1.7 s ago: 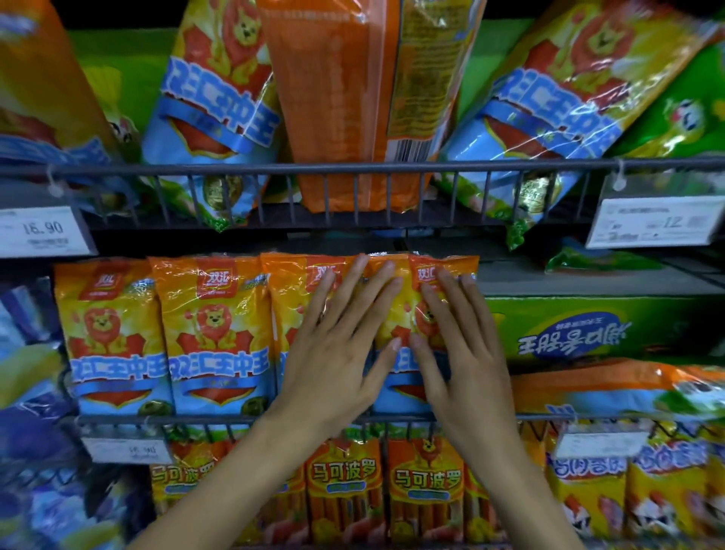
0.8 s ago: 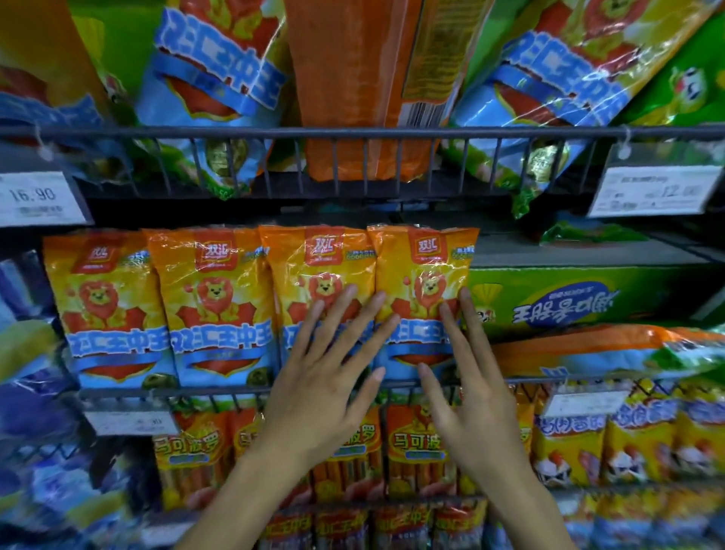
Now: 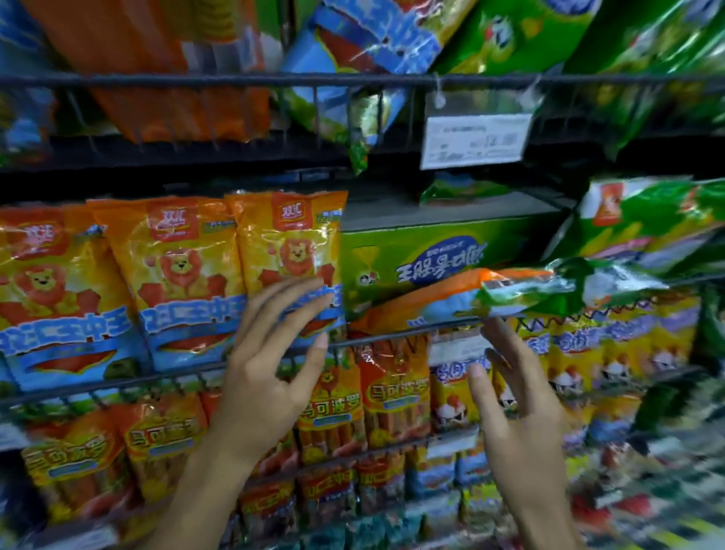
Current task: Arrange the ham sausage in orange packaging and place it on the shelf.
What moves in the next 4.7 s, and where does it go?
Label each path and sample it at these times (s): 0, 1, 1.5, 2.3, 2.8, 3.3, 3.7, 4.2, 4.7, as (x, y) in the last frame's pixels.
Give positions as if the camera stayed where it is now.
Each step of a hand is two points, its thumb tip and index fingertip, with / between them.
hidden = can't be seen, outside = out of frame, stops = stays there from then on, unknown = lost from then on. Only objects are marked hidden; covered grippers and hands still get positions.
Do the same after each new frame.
orange ham sausage pack with lion: (455, 299) (425, 268) (424, 287) (422, 319) (446, 239) (418, 263) (399, 260) (385, 260) (385, 260)
left hand: (328, 334)/(330, 295) (435, 303)/(418, 295) unknown
right hand: (476, 370)/(494, 320) (448, 388)/(435, 346) unknown

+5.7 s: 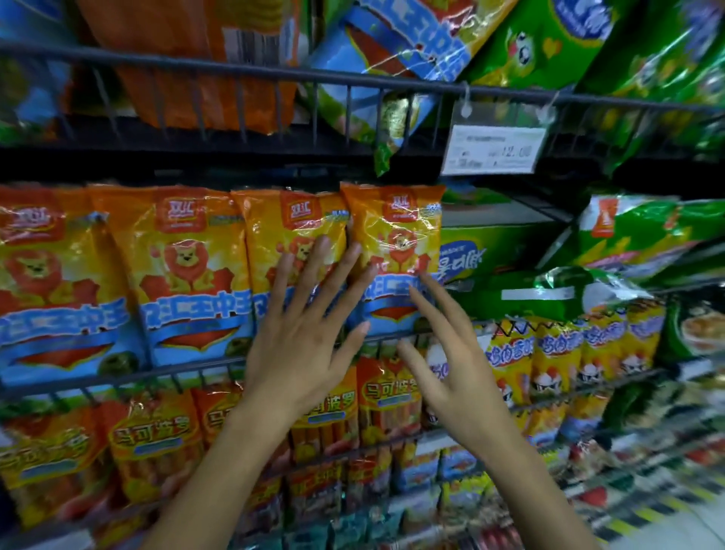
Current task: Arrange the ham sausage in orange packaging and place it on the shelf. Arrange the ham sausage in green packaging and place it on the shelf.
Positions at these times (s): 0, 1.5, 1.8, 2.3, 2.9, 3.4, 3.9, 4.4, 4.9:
green corn sausage pack: (544, 294) (498, 255) (510, 259) (499, 264) (482, 253) (485, 254) (489, 252) (479, 256) (481, 253)
left hand: (369, 323)/(365, 261) (491, 279)/(464, 245) (496, 286)/(472, 250) (493, 286)/(476, 215) (457, 279)/(473, 241) (469, 280)/(478, 231) (468, 278)/(475, 223) (468, 251)/(453, 199) (456, 292)/(464, 240)
right hand: (398, 341)/(409, 285) (572, 334)/(584, 269) (535, 306)/(544, 249) (505, 288)/(491, 258) (505, 272)/(490, 263) (508, 267)/(494, 264) (504, 283)/(525, 234) (480, 248)/(486, 201) (486, 303)/(515, 252)

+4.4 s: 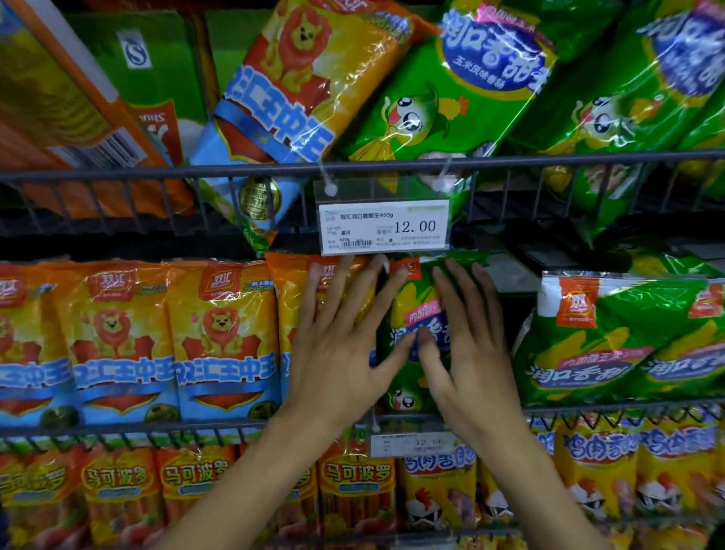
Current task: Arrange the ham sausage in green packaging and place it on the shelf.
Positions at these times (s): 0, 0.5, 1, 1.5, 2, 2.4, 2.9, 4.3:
green corn sausage pack: (591, 342) (591, 342) (591, 342) (591, 342) (591, 342) (589, 339) (579, 318) (542, 324)
left hand: (410, 329)/(395, 268) (398, 377)/(402, 317) (403, 397)/(402, 331) (408, 403)/(403, 331) (441, 413)/(433, 350) (552, 398)/(534, 323) (563, 359)/(524, 287) (516, 339)/(516, 278)
right hand: (425, 326)/(439, 270) (429, 396)/(469, 335) (416, 410)/(460, 358) (595, 464)/(626, 403) (650, 453)/(657, 366) (626, 434)/(645, 356) (596, 394)/(626, 329) (550, 372)/(583, 306)

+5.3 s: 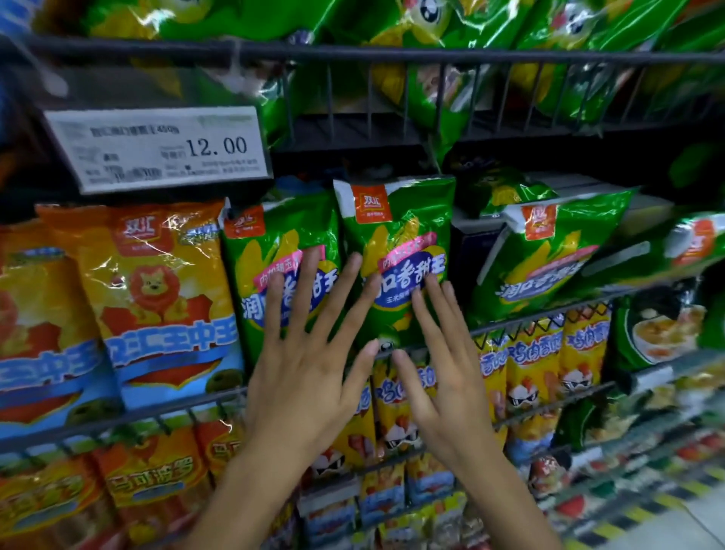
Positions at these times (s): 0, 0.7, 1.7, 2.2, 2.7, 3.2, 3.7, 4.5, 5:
green corn sausage pack: (547, 255) (547, 255) (542, 243) (516, 241) (504, 241) (498, 244) stops
left hand: (377, 340)/(367, 273) (471, 339)/(453, 285) (532, 312)/(520, 241) (511, 309)/(514, 246) (478, 281)/(489, 220) (474, 276)/(485, 218) (475, 279)/(488, 221) (457, 256)/(461, 192) (456, 265)/(463, 198)
right hand: (394, 348)/(419, 290) (566, 349)/(588, 294) (557, 272)/(574, 226) (532, 266)/(533, 224) (527, 284)/(559, 221) (544, 249)/(531, 205) (544, 258)/(546, 208) (468, 269)/(485, 207) (492, 310)/(510, 249)

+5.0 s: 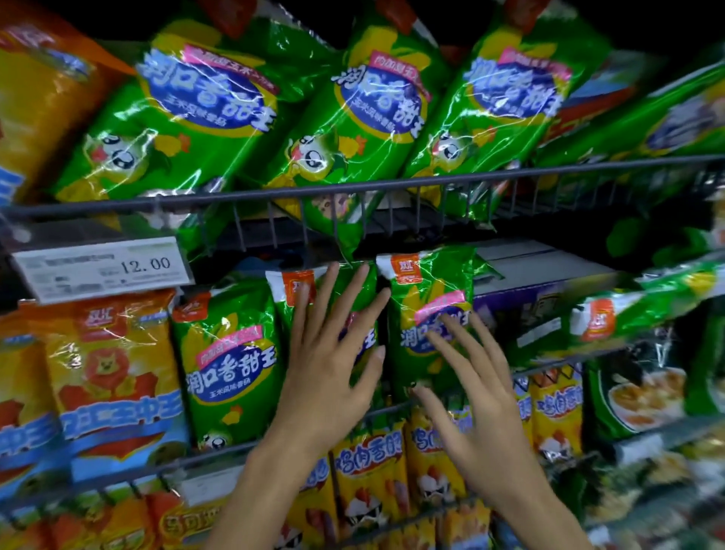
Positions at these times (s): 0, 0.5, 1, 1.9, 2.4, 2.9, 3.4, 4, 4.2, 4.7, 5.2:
green corn sausage pack: (589, 323) (589, 323) (573, 326) (558, 300) (552, 304) (539, 300) (539, 302) (537, 303) (544, 306) (585, 310) (585, 310)
green corn sausage pack: (674, 293) (674, 293) (674, 293) (674, 293) (674, 293) (674, 293) (674, 293) (674, 293) (674, 293) (674, 293) (667, 311)
left hand: (383, 341)/(383, 283) (524, 383)/(521, 328) (564, 362)/(526, 324) (521, 354)/(519, 295) (519, 365)/(520, 320) (492, 326)/(505, 285) (495, 332)/(505, 289) (502, 341)/(514, 294) (503, 341)/(515, 293) (540, 355)/(532, 306) (670, 352)/(620, 286)
right hand: (420, 384)/(431, 327) (590, 401)/(596, 369) (646, 379)/(635, 329) (574, 306)/(561, 276) (557, 314)/(541, 282) (521, 339)/(526, 289) (512, 343)/(523, 287) (509, 346)/(528, 285) (509, 350)/(531, 285) (565, 401)/(555, 357) (674, 355)/(679, 312)

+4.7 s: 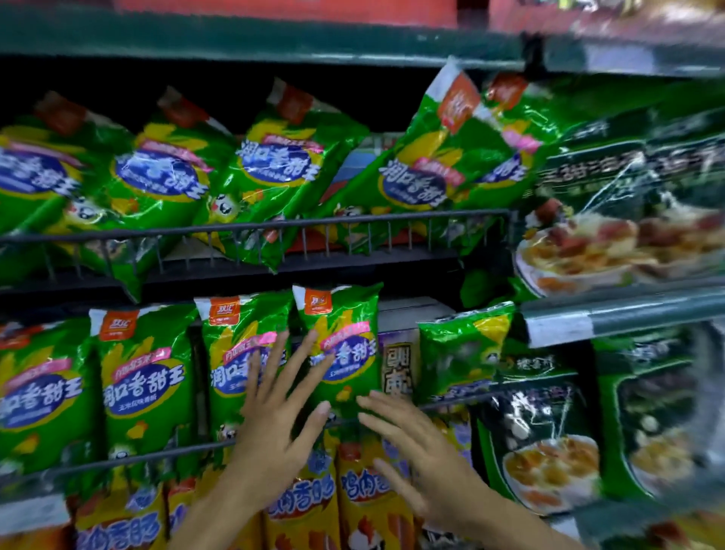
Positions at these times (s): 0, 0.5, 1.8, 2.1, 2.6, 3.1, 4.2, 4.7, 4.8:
green corn sausage pack: (462, 352) (457, 355) (452, 316) (483, 296) (451, 341) (452, 325) (434, 312) (433, 346) (438, 344)
left hand: (329, 397)/(332, 347) (464, 398)/(416, 329) (430, 331)/(407, 322) (372, 311)/(372, 291) (446, 354)/(436, 324) (472, 355)/(425, 308) (432, 362)/(415, 321) (425, 371)/(404, 303) (432, 379)/(426, 313)
right hand: (368, 452)/(355, 402) (499, 407)/(508, 361) (512, 352)/(497, 332) (537, 296)/(539, 287) (489, 305)/(474, 290) (467, 318)/(466, 295) (461, 328)/(454, 303) (451, 359)/(455, 322) (454, 363)/(473, 312)

